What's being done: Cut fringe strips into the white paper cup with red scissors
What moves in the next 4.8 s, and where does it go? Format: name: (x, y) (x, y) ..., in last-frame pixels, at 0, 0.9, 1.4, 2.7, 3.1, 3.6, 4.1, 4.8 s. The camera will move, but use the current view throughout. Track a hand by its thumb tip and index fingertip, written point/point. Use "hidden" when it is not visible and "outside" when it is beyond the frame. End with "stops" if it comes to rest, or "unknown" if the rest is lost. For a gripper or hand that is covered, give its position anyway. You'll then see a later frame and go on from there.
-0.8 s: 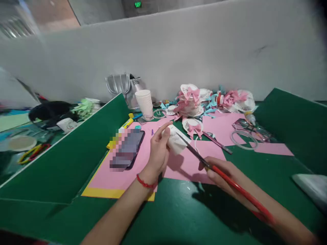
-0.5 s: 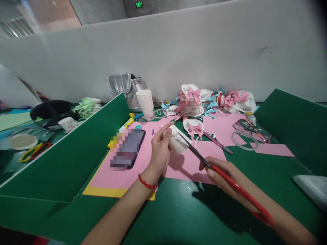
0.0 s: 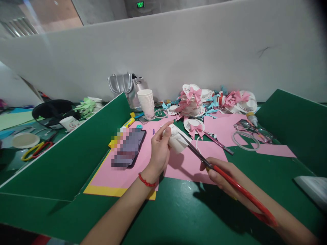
white paper cup: (179, 139) (179, 138) (180, 140) (180, 141) (180, 141) (183, 144) (184, 144) (186, 146)
large scissors with red and yellow handles: (222, 174) (222, 175) (221, 176) (218, 179) (218, 179) (219, 180) (221, 180) (222, 180)
left hand: (171, 126)/(173, 121) (170, 126)/(173, 122) (172, 127)/(175, 122) (172, 128)/(175, 124) (171, 128)/(175, 124) (174, 129)/(178, 125) (176, 130)/(181, 126) (178, 131)/(183, 127)
right hand: (204, 167)/(203, 177) (203, 171)/(201, 173) (200, 169)/(202, 176) (197, 175)/(201, 178) (198, 176)/(200, 179) (203, 178)/(199, 180) (205, 174)/(202, 181) (203, 172)/(205, 183)

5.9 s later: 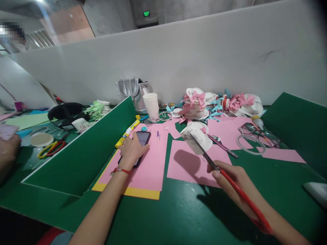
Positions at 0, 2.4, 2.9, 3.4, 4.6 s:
white paper cup: (197, 138) (183, 142) (183, 142) (184, 143) (186, 144)
left hand: (147, 145)/(135, 135) (182, 133)/(176, 128) stops

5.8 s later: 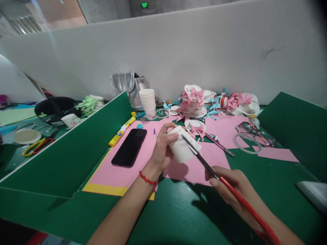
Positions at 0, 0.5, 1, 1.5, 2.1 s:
right hand: (204, 177)/(208, 188) (205, 181)/(211, 195) (206, 184)/(209, 195) (210, 182)/(206, 193) (208, 183)/(204, 193)

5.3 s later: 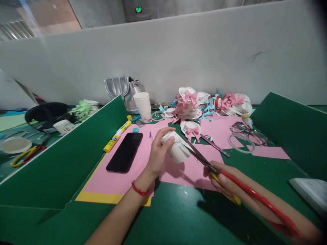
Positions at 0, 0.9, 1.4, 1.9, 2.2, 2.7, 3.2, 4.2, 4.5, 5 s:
white paper cup: (177, 147) (177, 149) (169, 147) (173, 152) (176, 153) (181, 153) (179, 152) (180, 153) stops
large scissors with red and yellow handles: (228, 179) (225, 181) (224, 183) (223, 184) (222, 185) (221, 183) (224, 184) (223, 186) stops
left hand: (174, 137)/(175, 130) (176, 137)/(175, 132) (170, 133)/(166, 129) (173, 137)/(165, 134) (175, 138)/(171, 136) (182, 142)/(173, 134) (178, 145)/(173, 134) (178, 147)/(173, 136) (177, 147)/(172, 135) (178, 149)/(172, 138)
right hand: (215, 173)/(214, 187) (214, 172)/(219, 195) (214, 170)/(212, 193) (214, 171)/(207, 194) (213, 172)/(211, 195) (209, 173)/(203, 190) (216, 181)/(205, 196) (204, 184)/(203, 193) (211, 184)/(206, 197) (213, 185)/(204, 197)

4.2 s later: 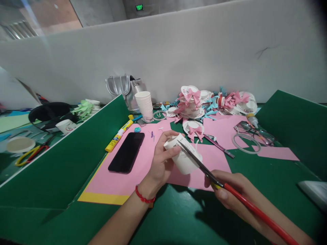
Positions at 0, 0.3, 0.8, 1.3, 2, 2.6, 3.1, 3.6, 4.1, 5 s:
white paper cup: (184, 154) (183, 154) (185, 154) (185, 154) (186, 151) (186, 151) (184, 150) (173, 144) (176, 148) (181, 150)
large scissors with red and yellow handles: (230, 190) (230, 191) (230, 191) (231, 193) (223, 197) (224, 197) (224, 196) (230, 192) stops
left hand: (182, 148)/(176, 136) (181, 148)/(175, 135) (182, 150)/(175, 139) (182, 151)/(175, 139) (182, 152)/(176, 138) (182, 152)/(177, 139) (182, 150)/(176, 137) (169, 139)/(164, 130) (175, 144)/(170, 134) (179, 147)/(173, 136)
right hand: (210, 187)/(208, 196) (218, 189)/(211, 201) (220, 190)/(209, 200) (215, 193)/(212, 203) (202, 192)/(207, 195) (206, 189)/(210, 199) (202, 194)/(206, 196) (227, 206)/(207, 199) (225, 195)/(214, 201) (219, 195)/(206, 198)

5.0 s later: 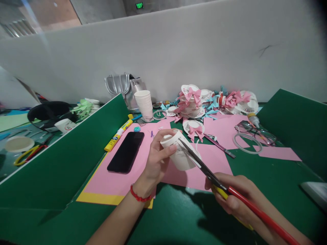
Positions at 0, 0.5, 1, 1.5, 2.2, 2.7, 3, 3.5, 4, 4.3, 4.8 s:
white paper cup: (181, 150) (183, 152) (182, 152) (183, 152) (185, 151) (171, 143) (177, 147) stops
large scissors with red and yellow handles: (232, 193) (231, 193) (231, 192) (231, 192) (230, 191) (224, 192) (227, 190) (228, 189) (228, 189) (229, 190) (227, 192)
left hand: (179, 147)/(173, 136) (180, 148)/(175, 137) (180, 148)/(176, 137) (181, 148)/(176, 137) (185, 148)/(178, 135) (170, 135)/(163, 128) (177, 139)/(169, 131) (179, 140)/(170, 132) (179, 140)/(170, 132) (178, 142)/(170, 133) (178, 143)/(169, 134)
right hand: (220, 198)/(207, 200) (215, 198)/(208, 201) (213, 195)/(211, 203) (213, 190)/(212, 203) (211, 188)/(212, 200) (228, 215)/(199, 179) (229, 207)/(201, 185) (224, 196)/(201, 185) (224, 195)/(203, 187) (222, 192)/(206, 190) (210, 194)/(207, 196)

